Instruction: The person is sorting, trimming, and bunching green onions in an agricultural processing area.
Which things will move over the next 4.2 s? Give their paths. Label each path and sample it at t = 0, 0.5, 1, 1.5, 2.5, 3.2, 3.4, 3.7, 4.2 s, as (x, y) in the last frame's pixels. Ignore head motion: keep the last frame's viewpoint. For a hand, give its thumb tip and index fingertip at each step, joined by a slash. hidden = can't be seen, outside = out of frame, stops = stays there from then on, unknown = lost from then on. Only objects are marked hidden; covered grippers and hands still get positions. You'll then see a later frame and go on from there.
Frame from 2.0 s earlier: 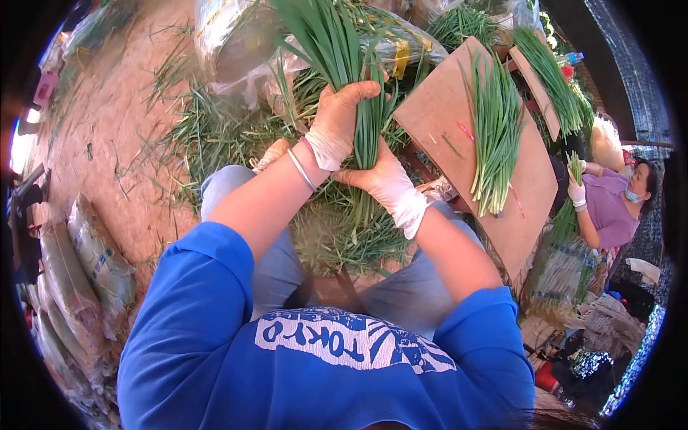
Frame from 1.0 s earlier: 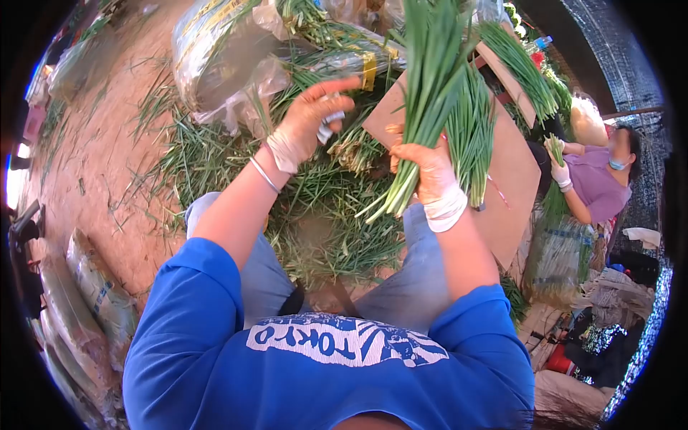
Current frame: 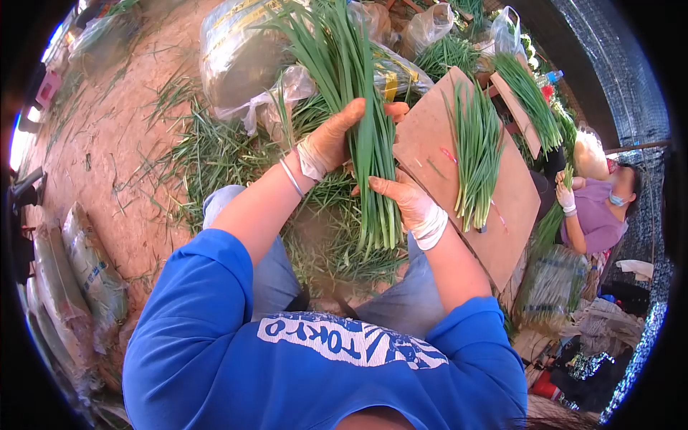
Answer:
bunch of green onions: (363, 124) (367, 133) (317, 277) (370, 242) (437, 272) (457, 182) (452, 170) (422, 119) (418, 126)
crumpled white cloth: hidden hidden hidden hidden (458, 257) (443, 139) (436, 113) (426, 80) (418, 83)
left hand: (356, 102)/(398, 105) (398, 132)/(406, 126) (340, 247)/(356, 237) (388, 253)/(389, 234) (462, 254)/(464, 229) (470, 222)/(469, 197) (462, 150)/(463, 149) (401, 63)/(420, 66) (394, 59)/(416, 60)
right hand: (372, 181)/(356, 170) (389, 193)/(379, 171) (563, 342)/(615, 266) (562, 300)/(588, 247) (581, 281)/(601, 246) (472, 205)/(467, 208) (521, 178)/(512, 176) (572, 211)/(568, 219) (474, 220)/(470, 201)

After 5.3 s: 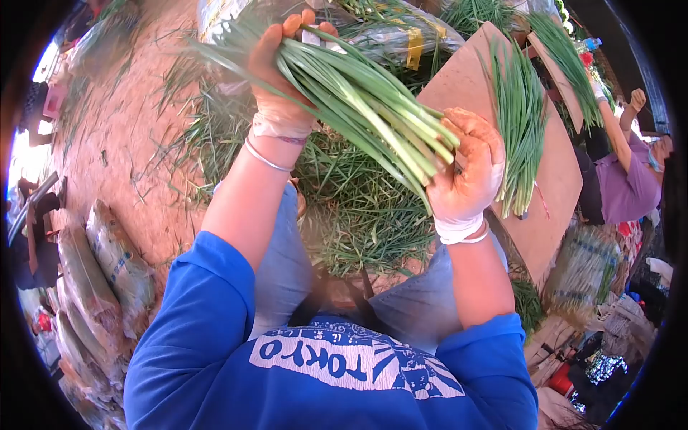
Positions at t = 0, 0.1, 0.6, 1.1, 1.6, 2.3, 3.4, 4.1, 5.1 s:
bunch of green onions: (344, 91) (346, 89) (335, 95) (322, 106) (322, 122) (328, 122) (344, 152) (361, 118) (464, 44)
crumpled white cloth: (320, 41) (319, 42) (319, 42) (331, 57) (332, 74) (352, 87) (369, 111) hidden hidden
left hand: (279, 28)/(298, 20) (281, 31)/(300, 25) (277, 27)/(295, 19) (265, 33)/(288, 19) (284, 43)/(298, 29) (291, 50)/(306, 67) (322, 80)/(324, 92) (357, 50)/(373, 55) (386, 121)/(391, 118)
right hand: (449, 143)/(447, 129) (452, 138)/(452, 127) (426, 150)/(428, 134) (418, 169)/(426, 173) (400, 201)/(410, 201) (406, 174)/(418, 185) (507, 167)/(489, 207) (379, 185)/(338, 174) (392, 149)/(393, 118)

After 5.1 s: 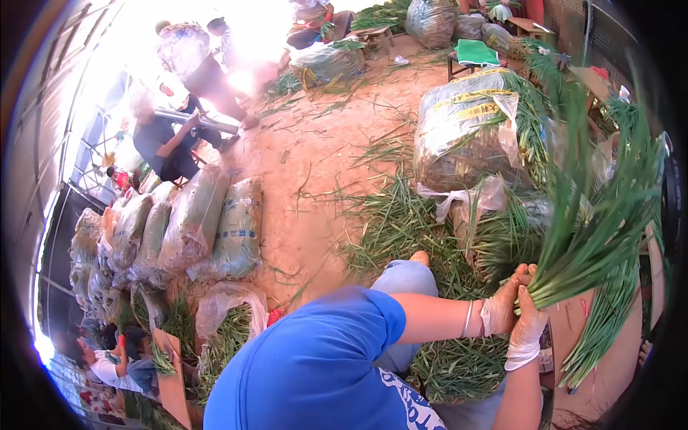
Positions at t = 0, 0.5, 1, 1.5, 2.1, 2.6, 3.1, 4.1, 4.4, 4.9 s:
bunch of green onions: (586, 231) (570, 251) (535, 255) (549, 239) (528, 268) (515, 248) (534, 264) (545, 256) (519, 216) (518, 233)
left hand: (523, 272)/(527, 271) (514, 249)/(539, 279) (508, 339)/(545, 315) (512, 335)/(526, 324) (494, 335)/(511, 322) (496, 306)/(509, 293) (496, 332)/(505, 329) (503, 330)/(513, 317) (461, 203)/(461, 185) (461, 192)/(462, 173)
right hand: (519, 289)/(529, 270) (528, 303)/(525, 294) (485, 338)/(482, 333) (522, 339)/(526, 320) (592, 302)/(584, 291) (619, 307)/(613, 298) (525, 289)/(514, 275) (554, 287)/(554, 273) (620, 304)/(618, 281) (617, 334)/(638, 320)

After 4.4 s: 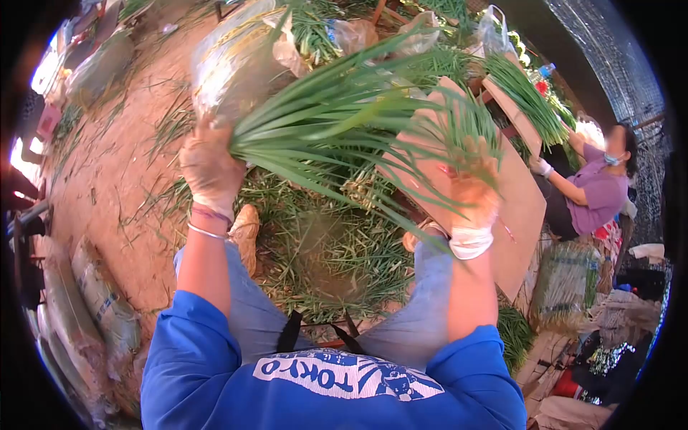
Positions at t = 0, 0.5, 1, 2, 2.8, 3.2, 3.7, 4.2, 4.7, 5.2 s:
bunch of green onions: (317, 124) (324, 142) (335, 192) (337, 219) (335, 203) (276, 163) (323, 157) (342, 150) (505, 143) (494, 181)
crumpled white cloth: hidden hidden hidden hidden hidden (305, 188) (319, 196) (333, 204) (328, 221) (326, 216)
left hand: (243, 145)/(233, 126) (236, 134)/(226, 114) (258, 137)/(270, 126) (296, 147)/(296, 144) (271, 140)/(281, 129) (291, 147)/(300, 150) (349, 207)/(349, 197) (348, 177)/(349, 181) (355, 208)/(367, 202) (349, 201)/(356, 193)
right hand: (494, 161)/(477, 140) (511, 191)/(530, 170) (442, 185)/(444, 171) (414, 193)/(407, 189) (409, 192)/(399, 193) (376, 189)/(361, 192) (324, 235)/(321, 231) (356, 211)/(366, 225) (490, 183)/(472, 172) (487, 224)/(488, 230)

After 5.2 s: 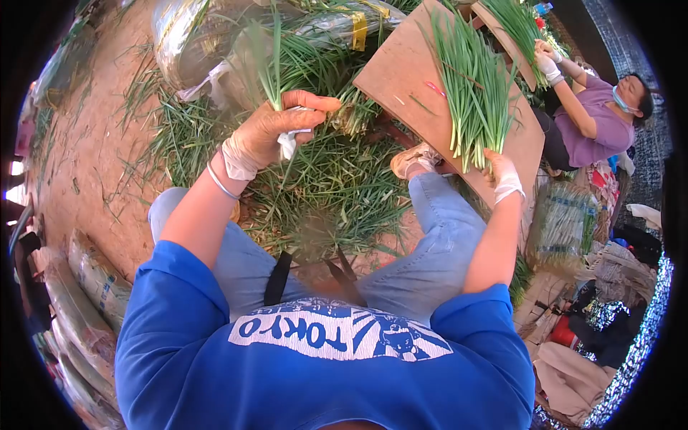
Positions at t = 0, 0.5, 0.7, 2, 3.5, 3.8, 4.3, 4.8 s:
bunch of green onions: (490, 102) (485, 75) (480, 70) (479, 87) stops
crumpled white cloth: (290, 138) (295, 136) (281, 134) (270, 145) (252, 83) (260, 85) (264, 84) (311, 122)
single green onion stalk: (272, 67) (277, 65) (260, 63) (242, 67) (513, 50) (513, 107) hidden hidden
left hand: (315, 115)/(325, 107) (324, 118)/(333, 108) (310, 112)/(319, 104) (296, 122)/(308, 111) (189, 68)/(249, 39) (198, 67)/(256, 41) (205, 65)/(260, 40) (295, 94)/(311, 79)
right hand: (484, 149)/(486, 156) (474, 92)/(471, 82) (472, 97)/(475, 88) (466, 90)/(485, 81) (517, 113)/(508, 116) (512, 139)/(505, 137) (490, 124)/(473, 114) (322, 104)/(314, 96)

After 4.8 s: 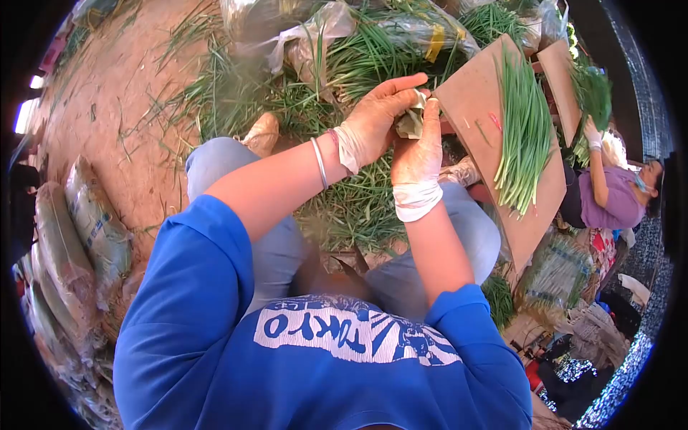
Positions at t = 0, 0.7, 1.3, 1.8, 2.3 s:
crumpled white cloth: (412, 116) (421, 97) (440, 107) (423, 119) (424, 136)
left hand: (411, 85)/(421, 76) (392, 66)/(401, 49) (424, 110)/(433, 56) (408, 114)/(425, 54) (413, 129)/(437, 66)
right hand: (433, 104)/(420, 93) (451, 108)/(448, 95) (463, 112)/(457, 93) (438, 117)/(433, 96) (442, 129)/(421, 111)

